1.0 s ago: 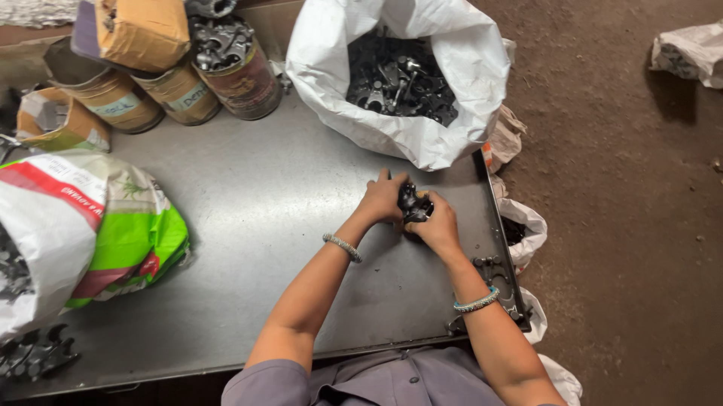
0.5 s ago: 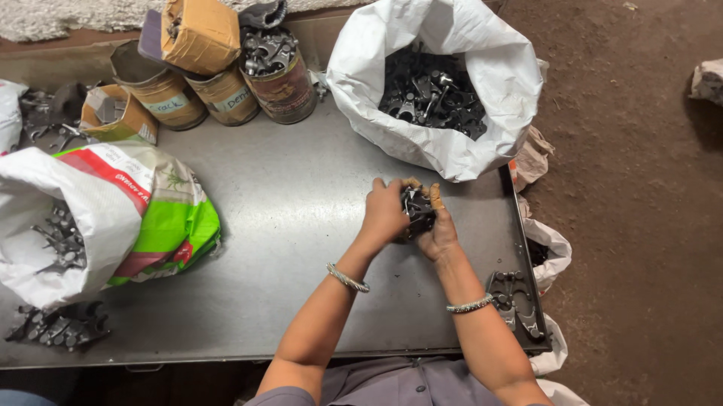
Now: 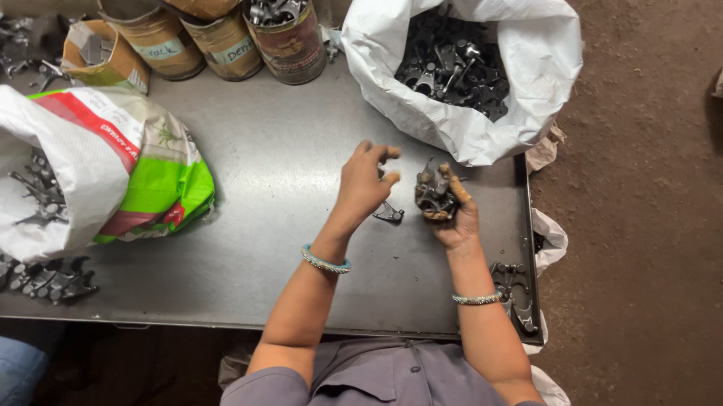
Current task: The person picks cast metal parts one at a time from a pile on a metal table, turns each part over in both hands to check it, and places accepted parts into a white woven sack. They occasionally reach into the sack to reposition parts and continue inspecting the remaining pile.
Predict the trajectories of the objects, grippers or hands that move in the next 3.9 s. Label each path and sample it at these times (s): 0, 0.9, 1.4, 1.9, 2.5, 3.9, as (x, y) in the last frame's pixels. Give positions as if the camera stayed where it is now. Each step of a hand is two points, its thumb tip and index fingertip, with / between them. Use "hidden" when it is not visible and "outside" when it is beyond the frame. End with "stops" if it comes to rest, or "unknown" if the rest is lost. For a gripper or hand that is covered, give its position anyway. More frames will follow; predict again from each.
bunch of dark cast metal parts: (436, 196) (462, 238) (475, 232) (472, 230) (638, 381) hidden
left hand: (400, 185)/(400, 158) (467, 223)/(469, 211) (441, 172)/(433, 162) (474, 250)/(476, 235) (473, 335)/(480, 311) (399, 283)/(398, 263)
right hand: (455, 178)/(443, 170) (478, 215)/(458, 202) (514, 217)/(484, 205) (483, 228)/(462, 214) outside/(671, 368) (652, 344)/(647, 331)

